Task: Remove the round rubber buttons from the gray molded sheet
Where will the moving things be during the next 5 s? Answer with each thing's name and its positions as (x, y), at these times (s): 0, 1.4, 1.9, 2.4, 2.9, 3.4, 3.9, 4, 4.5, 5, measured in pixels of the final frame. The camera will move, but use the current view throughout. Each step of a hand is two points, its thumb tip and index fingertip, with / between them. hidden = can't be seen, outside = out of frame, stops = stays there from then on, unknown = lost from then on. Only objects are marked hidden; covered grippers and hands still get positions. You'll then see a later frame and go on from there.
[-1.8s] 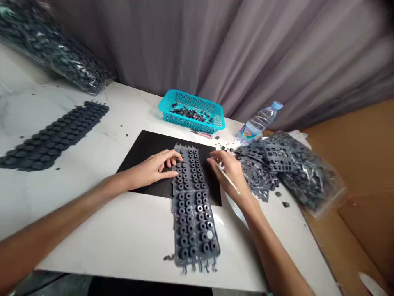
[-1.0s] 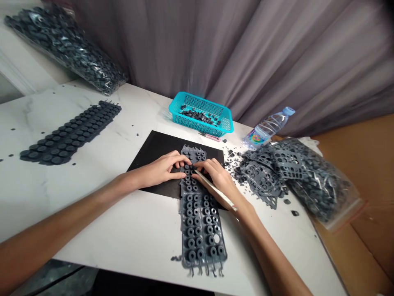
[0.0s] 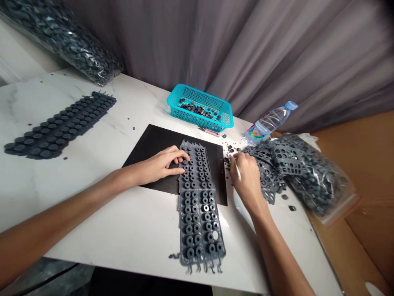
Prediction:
white craft knife: (237, 169) (208, 187) (205, 194) (235, 171) (241, 173) (242, 168) (239, 168) (237, 165) (235, 167) (232, 169)
left hand: (185, 170)/(188, 162) (186, 170)/(181, 164) (186, 170)/(182, 163) (186, 169)/(182, 165) (185, 171)/(182, 164) (185, 171)/(182, 164) (184, 171)/(182, 164) (184, 172)/(182, 164) (186, 161)/(186, 163) (191, 163)/(192, 165)
right hand: (232, 156)/(231, 159) (187, 169)/(185, 162) (188, 167)/(185, 163) (230, 156)/(228, 157) (218, 159)/(217, 162) (212, 158)/(206, 161) (211, 159)/(204, 156) (213, 156)/(203, 158) (212, 158)/(207, 164) (207, 161)/(202, 167)

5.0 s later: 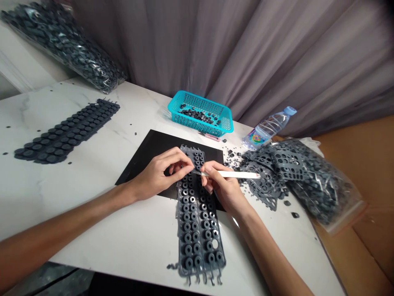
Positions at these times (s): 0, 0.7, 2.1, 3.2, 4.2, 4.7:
white craft knife: (231, 174) (228, 178) (225, 184) (214, 182) (211, 187) (226, 171)
left hand: (190, 169)/(192, 170) (192, 174)/(195, 171) (170, 154)/(180, 159) (182, 171)/(189, 161) stops
right hand: (206, 166)/(201, 172) (204, 169)/(199, 175) (200, 171)/(197, 171) (195, 169)/(193, 169) (193, 168)/(187, 158) (210, 154)/(212, 146)

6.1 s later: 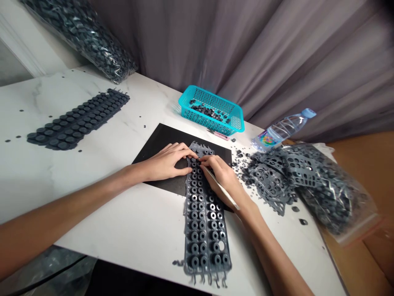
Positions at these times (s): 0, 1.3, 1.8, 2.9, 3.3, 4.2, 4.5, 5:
right hand: (204, 167)/(202, 168) (204, 168)/(205, 168) (204, 167)/(200, 161) (205, 167)/(204, 166) (204, 165)/(202, 160) (204, 166)/(204, 165) (201, 169)/(200, 168) (199, 166)/(195, 162)

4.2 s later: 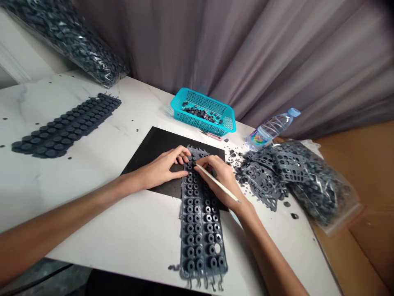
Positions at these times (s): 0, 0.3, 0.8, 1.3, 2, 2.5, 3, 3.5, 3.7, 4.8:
white craft knife: (217, 183) (215, 184) (212, 190) (209, 188) (215, 185) (212, 186) (213, 185) (213, 184) (211, 184) (231, 174)
left hand: (188, 173)/(191, 157) (189, 173)/(189, 158) (189, 172)/(189, 159) (189, 172)/(191, 160) (189, 172)/(186, 164) (188, 172)/(186, 164) (188, 173)/(187, 163) (189, 173)/(187, 164) (189, 173)/(187, 164) (187, 174)/(193, 157)
right hand: (197, 168)/(197, 166) (194, 171)/(194, 169) (193, 168)/(188, 163) (195, 163)/(193, 159) (194, 170)/(192, 170) (194, 168)/(189, 162) (193, 171)/(193, 169) (193, 168)/(192, 165) (193, 168)/(189, 163) (219, 158)/(219, 150)

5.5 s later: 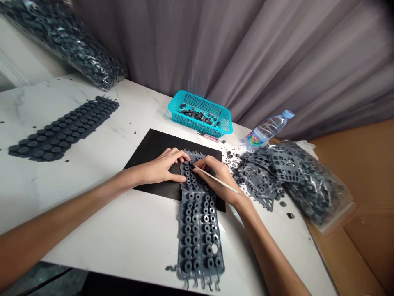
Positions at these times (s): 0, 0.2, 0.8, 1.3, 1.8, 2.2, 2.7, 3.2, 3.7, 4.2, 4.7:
white craft knife: (217, 180) (217, 180) (214, 182) (214, 186) (242, 170) (212, 180) (212, 183) (209, 182) (207, 190) (213, 187) (217, 186)
left hand: (187, 178)/(191, 164) (187, 179)/(190, 163) (187, 179)/(191, 163) (187, 179)/(189, 164) (187, 178)/(191, 164) (187, 178)/(184, 164) (187, 179)/(185, 165) (187, 179)/(185, 165) (187, 178)/(186, 166) (188, 164)/(189, 162) (191, 162)/(191, 162)
right hand: (196, 169)/(196, 168) (197, 169)/(196, 167) (195, 169)/(192, 164) (197, 166)/(192, 162) (236, 161)/(233, 161) (195, 165)/(194, 164) (189, 171)/(191, 169) (189, 170)/(187, 164) (192, 165)/(189, 160) (194, 169)/(191, 162) (198, 168)/(198, 167)

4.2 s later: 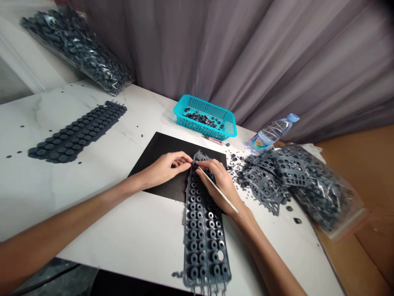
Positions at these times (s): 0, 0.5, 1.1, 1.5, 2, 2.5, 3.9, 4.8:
right hand: (199, 172)/(196, 165) (203, 171)/(203, 169) (203, 172)/(201, 168) (204, 172)/(203, 169) (202, 173)/(199, 162) (211, 163)/(209, 157) (202, 172)/(201, 168) (202, 173)/(201, 168)

